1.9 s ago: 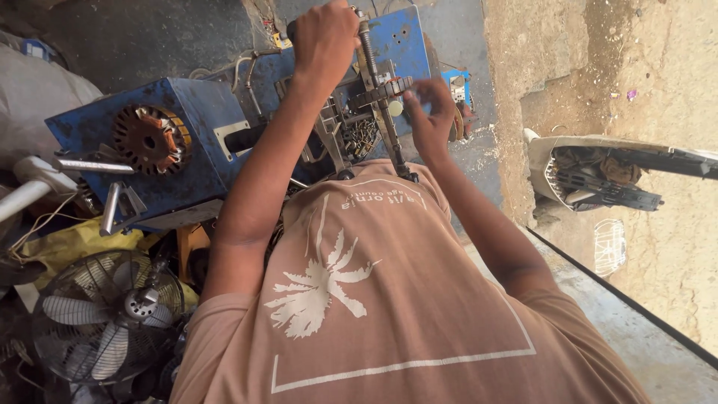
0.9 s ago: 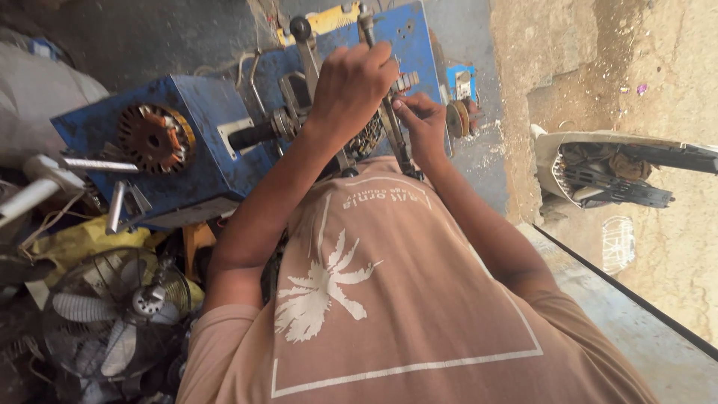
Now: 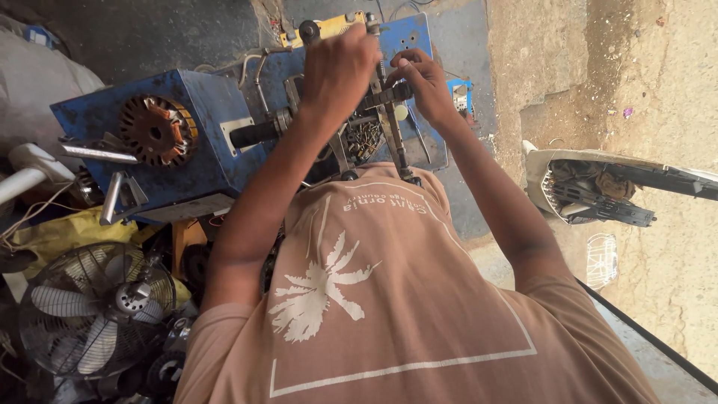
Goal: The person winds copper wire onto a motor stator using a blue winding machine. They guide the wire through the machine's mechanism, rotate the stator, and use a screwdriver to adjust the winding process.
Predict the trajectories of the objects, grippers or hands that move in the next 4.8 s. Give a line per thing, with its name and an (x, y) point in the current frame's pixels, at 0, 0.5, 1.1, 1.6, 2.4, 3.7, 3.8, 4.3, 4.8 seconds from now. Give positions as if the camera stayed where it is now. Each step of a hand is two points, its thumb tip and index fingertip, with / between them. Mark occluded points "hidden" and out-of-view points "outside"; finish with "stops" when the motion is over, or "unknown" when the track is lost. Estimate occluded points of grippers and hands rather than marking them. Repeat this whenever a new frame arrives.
thin copper wire: (383, 67) (378, 118) (396, 90) (385, 75) (387, 108) (393, 72) (393, 66) (394, 99) (397, 114)
left hand: (379, 52)/(366, 58) (368, 144)/(362, 143) (395, 84)/(386, 86) (376, 52)/(365, 47) (390, 144)/(389, 128) (383, 39)/(375, 40) (378, 38)/(370, 39) (397, 135)/(397, 121) (394, 134)/(395, 136)
right hand: (404, 60)/(389, 78) (394, 109)/(389, 95) (397, 106)/(393, 100) (401, 101)/(400, 103) (392, 65)/(394, 66) (407, 103)/(409, 106) (412, 97)/(414, 96) (397, 72)/(397, 79) (408, 110)/(400, 99)

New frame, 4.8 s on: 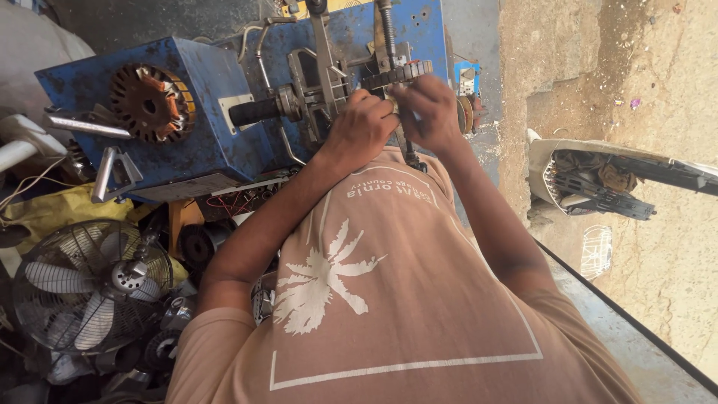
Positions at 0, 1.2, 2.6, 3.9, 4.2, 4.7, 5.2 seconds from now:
thin copper wire: (394, 103) (347, 73) outside (343, 38) (370, 122) (350, 163) (435, 112)
left hand: (390, 124)/(391, 126) (306, 32)/(303, 26) outside (313, 64)/(302, 62) (345, 130)/(333, 129) (276, 187)/(267, 198) (435, 132)/(433, 107)
right hand: (405, 99)/(397, 88) (385, 108)/(383, 98) outside (362, 20)/(358, 2) (396, 122)/(394, 112) (428, 127)/(427, 121) (427, 133)/(426, 124)

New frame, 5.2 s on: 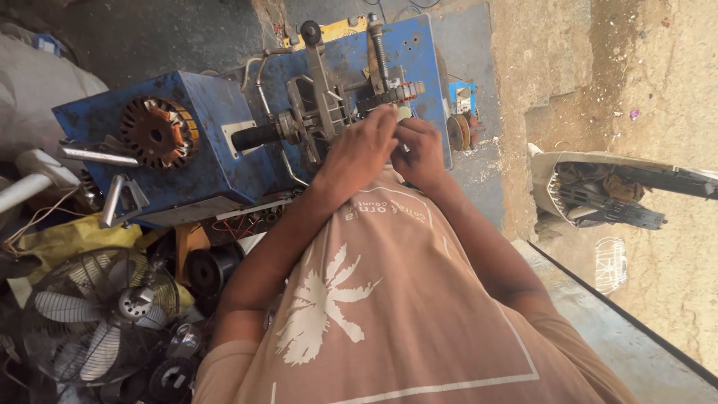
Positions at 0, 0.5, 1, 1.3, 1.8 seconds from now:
thin copper wire: (395, 123) (393, 83) (383, 59) (389, 98) (382, 123)
left hand: (395, 143)/(391, 118) (390, 67)/(381, 65) (375, 52)/(362, 51) (393, 127)/(389, 111) (381, 148)/(379, 144)
right hand: (391, 144)/(389, 135) (401, 109)/(399, 109) (405, 75)/(392, 85) (390, 77)/(390, 83) (398, 112)/(387, 103)

